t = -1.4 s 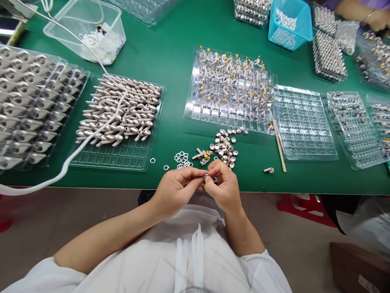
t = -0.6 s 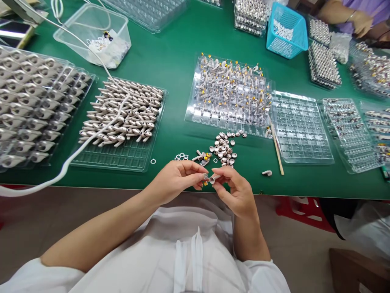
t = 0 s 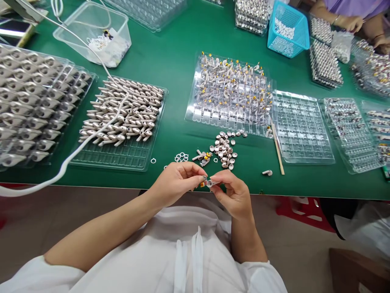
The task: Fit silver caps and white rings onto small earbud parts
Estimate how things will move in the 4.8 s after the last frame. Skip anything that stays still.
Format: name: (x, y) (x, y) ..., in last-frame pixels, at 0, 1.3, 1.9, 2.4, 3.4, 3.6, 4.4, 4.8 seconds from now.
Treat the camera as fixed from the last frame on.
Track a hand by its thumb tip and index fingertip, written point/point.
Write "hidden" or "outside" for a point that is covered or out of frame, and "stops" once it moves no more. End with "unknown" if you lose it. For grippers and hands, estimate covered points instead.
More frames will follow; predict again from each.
left hand: (207, 179)/(206, 180) (212, 189)/(212, 182) (209, 190)/(209, 184) (206, 182)/(206, 179) (206, 179)/(208, 173) (205, 179)/(207, 174) (206, 181)/(208, 179) (203, 182)/(208, 179)
right hand: (212, 188)/(212, 181) (211, 188)/(214, 180) (214, 185)/(213, 180) (211, 179)/(211, 183) (212, 181)/(210, 181) (211, 181)/(209, 183) (210, 182)/(209, 184) (208, 181)/(210, 184)

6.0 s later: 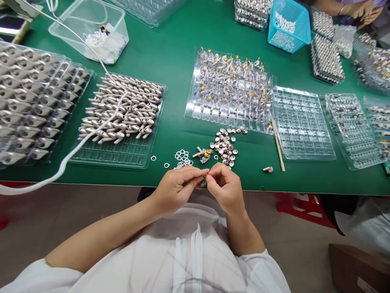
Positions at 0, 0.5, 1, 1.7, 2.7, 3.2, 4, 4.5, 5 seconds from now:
left hand: (201, 178)/(213, 175) (200, 179)/(211, 177) (201, 172)/(203, 171) (205, 173)/(208, 171) (205, 179)/(206, 179) (205, 179)/(203, 183) (211, 176)/(203, 185) (202, 182)/(209, 182) (199, 181)/(206, 179)
right hand: (208, 177)/(210, 181) (206, 178)/(210, 182) (207, 180)/(208, 175) (210, 185)/(207, 182) (212, 176)/(208, 174) (208, 185)/(203, 174) (210, 182)/(205, 176) (209, 180)/(206, 177) (210, 183)/(209, 172)

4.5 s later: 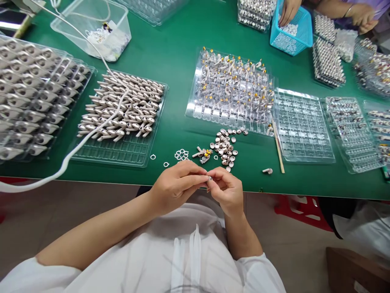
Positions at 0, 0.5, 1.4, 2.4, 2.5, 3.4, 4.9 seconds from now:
silver earbud body: (208, 179) (205, 179) (205, 181) (203, 183) (203, 183) (202, 184) (199, 183)
round silver cap: (210, 178) (207, 179) (206, 180) (204, 182) (204, 182) (203, 183) (200, 182)
left hand: (201, 182)/(208, 183) (198, 181)/(205, 180) (198, 183)/(207, 182) (196, 183)/(204, 183) (196, 183)/(204, 184) (196, 184)/(203, 185) (193, 181)/(200, 182)

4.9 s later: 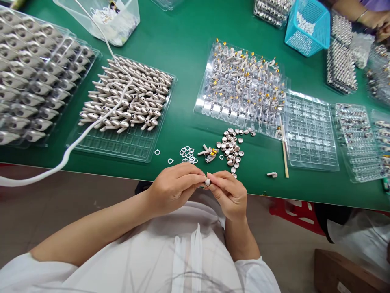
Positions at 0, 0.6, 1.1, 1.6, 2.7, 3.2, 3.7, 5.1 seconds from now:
right hand: (211, 186)/(209, 176) (210, 186)/(209, 175) (210, 186)/(206, 175) (210, 185)/(208, 173) (209, 184)/(209, 172) (207, 184)/(202, 172) (210, 184)/(205, 171) (207, 189)/(201, 177)

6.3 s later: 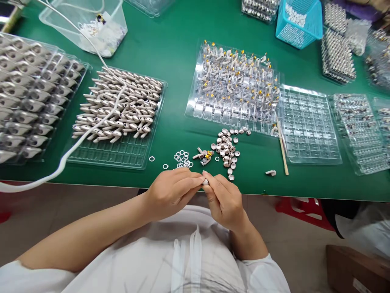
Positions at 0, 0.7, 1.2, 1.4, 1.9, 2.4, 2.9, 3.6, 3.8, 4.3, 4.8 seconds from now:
silver earbud body: (205, 182) (205, 183) (204, 186) (205, 189) (204, 191) (203, 189) (206, 183) (137, 163) (116, 151) (114, 141) (113, 139)
round silver cap: (205, 181) (206, 182) (205, 185) (206, 188) (205, 190) (204, 188) (206, 183) (139, 162) (118, 149) hidden hidden
left hand: (199, 184)/(205, 185) (193, 187)/(206, 185) (191, 191)/(207, 187) (192, 194)/(209, 190) (191, 197)/(208, 192) (190, 195)/(207, 192) (193, 190)/(209, 186) (134, 167)/(138, 165) (112, 153)/(109, 150) (113, 144)/(116, 142) (117, 142)/(117, 142)
right hand: (208, 190)/(203, 173) (207, 190)/(202, 174) (207, 193)/(200, 178) (206, 196)/(199, 180) (206, 196)/(197, 183) (205, 195)/(199, 182) (206, 191)/(200, 177) (209, 187)/(202, 173) (207, 184)/(200, 171) stops

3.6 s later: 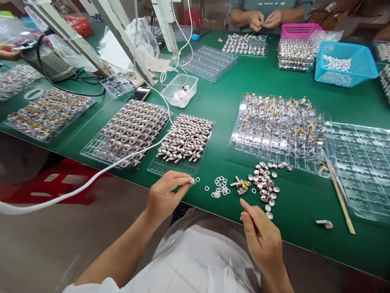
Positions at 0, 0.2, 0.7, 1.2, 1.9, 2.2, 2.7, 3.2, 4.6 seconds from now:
silver earbud body: (191, 181) (178, 170) (177, 163) (176, 161) hidden hidden hidden hidden hidden
round silver cap: (193, 181) (179, 169) hidden hidden hidden hidden hidden hidden hidden
silver earbud body: (237, 184) (237, 184) (237, 184) (237, 184) (237, 184) (237, 184) (238, 184) (240, 183) (247, 211)
left hand: (189, 184)/(192, 184) (176, 171)/(174, 169) (177, 164)/(178, 163) (179, 163)/(178, 163) (205, 177)/(207, 173) (232, 184)/(235, 181) (234, 185)/(233, 187) (237, 186)/(237, 187) (245, 211)/(246, 213)
right hand: (246, 218)/(241, 202) (244, 214)/(239, 199) (244, 214)/(237, 201) (242, 214)/(237, 201) (240, 214)/(234, 206) (251, 221)/(248, 220) (256, 214)/(253, 203) (255, 199)/(250, 187) (251, 215)/(250, 216)

